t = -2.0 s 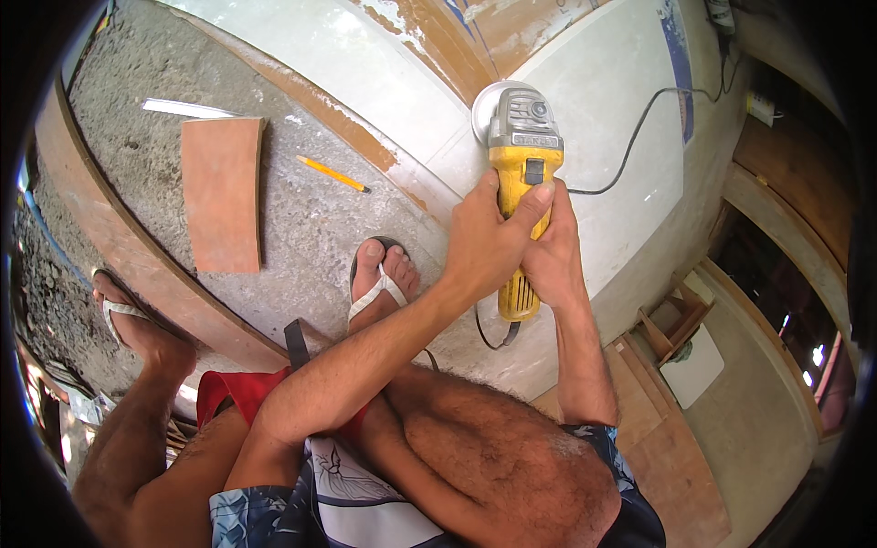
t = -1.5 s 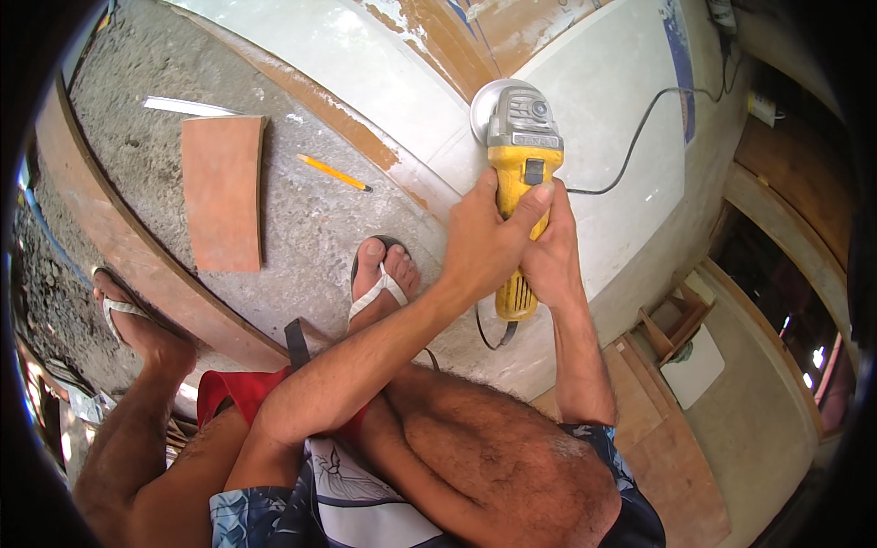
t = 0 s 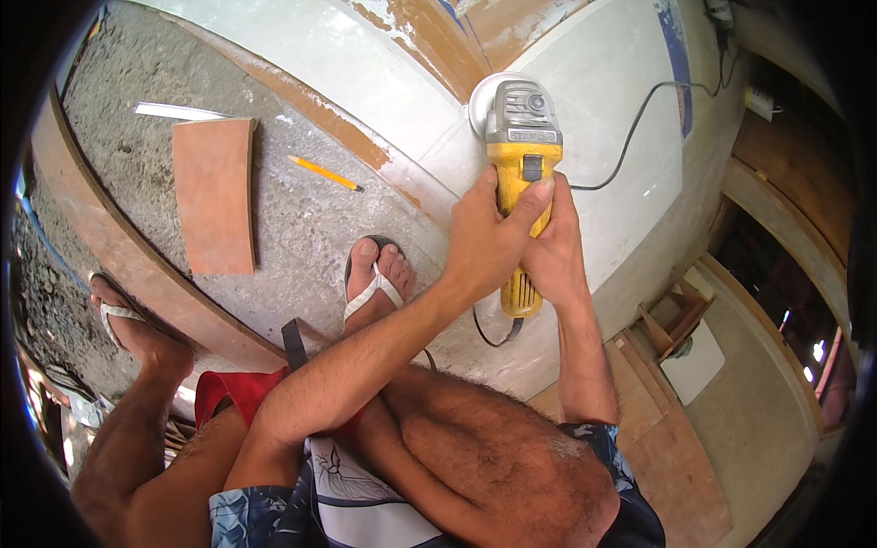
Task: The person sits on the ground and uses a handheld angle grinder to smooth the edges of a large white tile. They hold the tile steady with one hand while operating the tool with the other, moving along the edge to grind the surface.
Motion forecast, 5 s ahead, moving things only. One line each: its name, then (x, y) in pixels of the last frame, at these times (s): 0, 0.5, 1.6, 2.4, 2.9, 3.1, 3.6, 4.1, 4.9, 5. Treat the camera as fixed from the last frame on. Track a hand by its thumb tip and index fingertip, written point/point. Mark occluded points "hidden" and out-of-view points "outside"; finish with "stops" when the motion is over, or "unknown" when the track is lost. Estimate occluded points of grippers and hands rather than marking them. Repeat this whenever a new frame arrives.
yellow corded angle grinder: (522, 170) (521, 169) (524, 170) (527, 167) (526, 166) (538, 162) (527, 165) (528, 165) (535, 161) (543, 157)
left hand: (541, 184)/(525, 179) (540, 184)/(525, 178) (544, 184)/(529, 177) (549, 180)/(531, 176) (549, 179)/(533, 175) (560, 173)/(541, 172) (551, 178)/(535, 173) (552, 177)/(533, 173) (559, 169)/(541, 171) (567, 165)/(548, 164)
right hand: (501, 218)/(520, 182) (497, 217)/(521, 182) (500, 216)/(524, 180) (507, 213)/(529, 175) (508, 214)/(530, 175) (516, 209)/(537, 170) (509, 213)/(529, 174) (509, 212)/(530, 174) (518, 206)/(536, 167) (524, 201)/(543, 164)

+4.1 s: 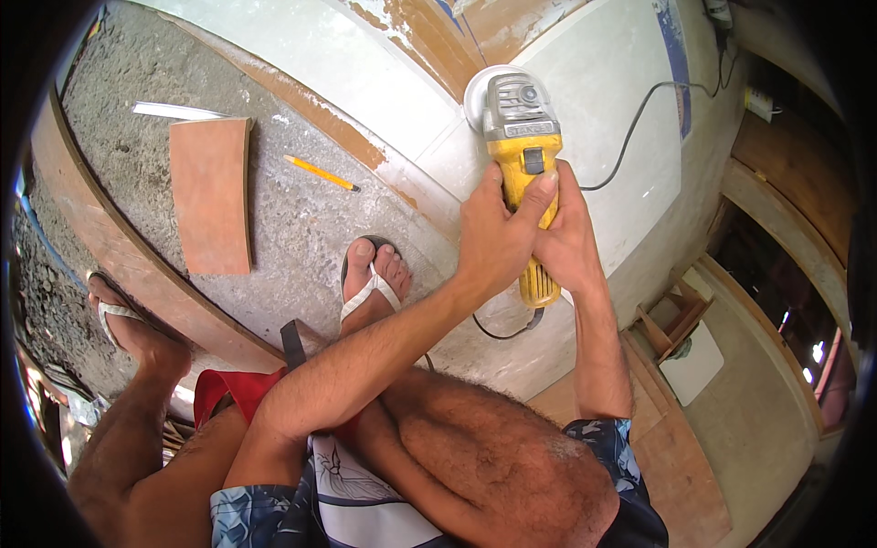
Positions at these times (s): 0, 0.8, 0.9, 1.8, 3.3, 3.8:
yellow corded angle grinder: (525, 164) (531, 160) (540, 156) (547, 150) (572, 128) (592, 135)
left hand: (549, 177)/(530, 173) (555, 168)/(538, 171) (563, 164)/(545, 164) (572, 154)/(554, 158) (597, 125)/(582, 135) (625, 144)/(596, 142)
right hand: (506, 212)/(526, 174) (515, 206)/(532, 167) (521, 201)/(539, 163) (531, 197)/(546, 159) (570, 172)/(577, 139) (573, 178)/(590, 141)

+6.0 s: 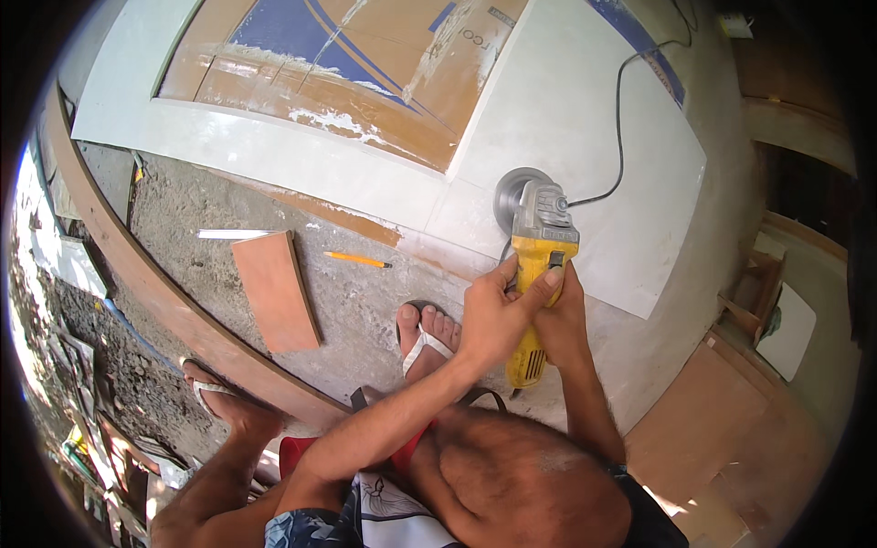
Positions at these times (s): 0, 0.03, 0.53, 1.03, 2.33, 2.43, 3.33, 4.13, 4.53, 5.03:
yellow corded angle grinder: (541, 260) (542, 261) (414, 223) (403, 233) (410, 231) (409, 231) (409, 227) (374, 248) (421, 257) (504, 226)
left hand: (552, 275)/(540, 265) (552, 277)/(539, 266) (437, 226)/(424, 216) (416, 242)/(407, 231) (423, 234)/(413, 230) (421, 234)/(412, 229) (430, 229)/(413, 229) (358, 261)/(370, 248) (418, 255)/(427, 242) (497, 218)/(504, 225)
right hand: (514, 295)/(532, 256) (515, 296)/(533, 256) (406, 269)/(425, 228) (394, 283)/(413, 247) (403, 273)/(415, 241) (403, 272)/(414, 240) (393, 270)/(409, 242) (365, 301)/(391, 248) (407, 296)/(438, 243) (480, 262)/(496, 216)

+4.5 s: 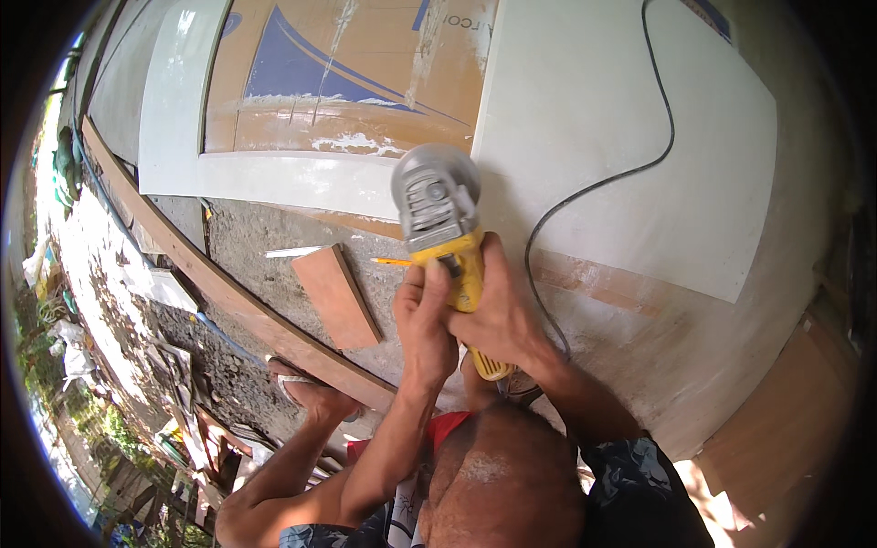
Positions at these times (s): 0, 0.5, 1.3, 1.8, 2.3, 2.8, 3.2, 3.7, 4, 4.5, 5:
yellow corded angle grinder: (449, 260) (532, 218) (460, 185) (513, 133) outside (44, 171) (79, 203) (104, 211) (72, 181) (65, 220) (174, 214)
left hand: (435, 261)/(456, 244) (516, 212)/(537, 215) (463, 197)/(471, 176) (538, 146)/(531, 133) unknown
right hand: (441, 299)/(472, 242) (509, 260)/(527, 207) (448, 238)/(486, 175) (494, 188)/(514, 116) outside (51, 230)/(67, 137) (80, 250)/(108, 187) (95, 249)/(131, 213) (59, 202)/(81, 182) (67, 190)/(82, 199) (156, 206)/(183, 209)

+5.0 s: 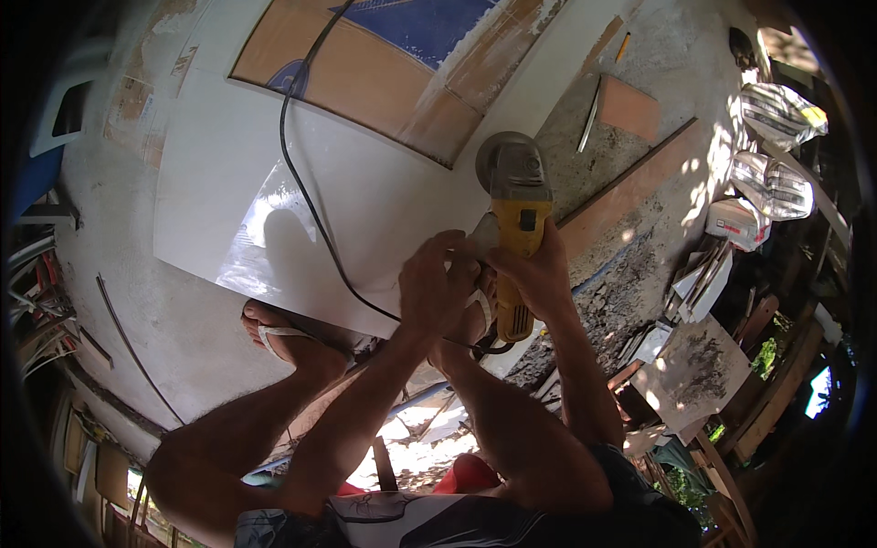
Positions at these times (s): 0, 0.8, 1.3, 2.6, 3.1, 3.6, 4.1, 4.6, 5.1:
yellow corded angle grinder: (519, 226) (509, 225) (505, 223) (485, 213) (504, 227) (459, 221) (443, 217) stops
left hand: (461, 244)/(454, 238) (514, 232)/(507, 232) (513, 233)/(516, 240) (486, 212)/(492, 231) (514, 230)/(497, 250) (463, 220)/(459, 238) (447, 220)/(442, 231) stops
right hand: (496, 255)/(511, 219) (484, 254)/(509, 231) (479, 251)/(505, 228) (462, 240)/(484, 214) (481, 258)/(496, 222) (433, 244)/(454, 218) (414, 236)/(434, 214) (408, 231)/(428, 210) (412, 238)/(431, 212)

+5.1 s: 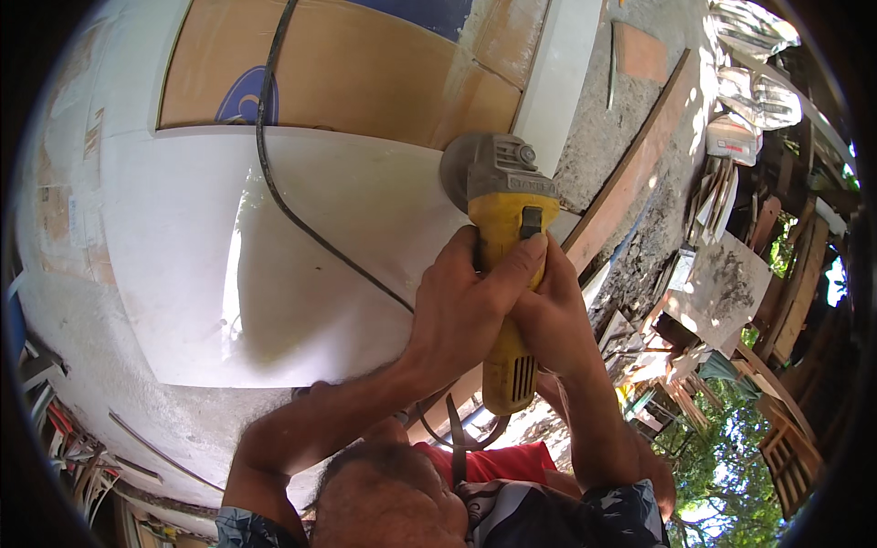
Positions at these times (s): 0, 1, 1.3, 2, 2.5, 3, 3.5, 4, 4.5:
yellow corded angle grinder: (511, 240) (515, 239) (521, 240) (578, 261) (571, 267) (535, 230) (533, 229) (536, 231) (542, 235)
left hand: (525, 244)/(510, 249) (529, 241)/(513, 248) (536, 243)/(518, 249) (595, 277)/(571, 271) (588, 282)/(565, 271) (554, 233)/(531, 242) (551, 233)/(531, 244) (557, 237)/(535, 242) (558, 239)/(539, 244)
right hand: (493, 278)/(495, 232) (495, 272)/(499, 236) (503, 271)/(504, 232) (546, 292)/(565, 253) (539, 301)/(559, 260) (513, 261)/(525, 224) (512, 259)/(524, 225) (518, 265)/(530, 228) (522, 268)/(535, 231)

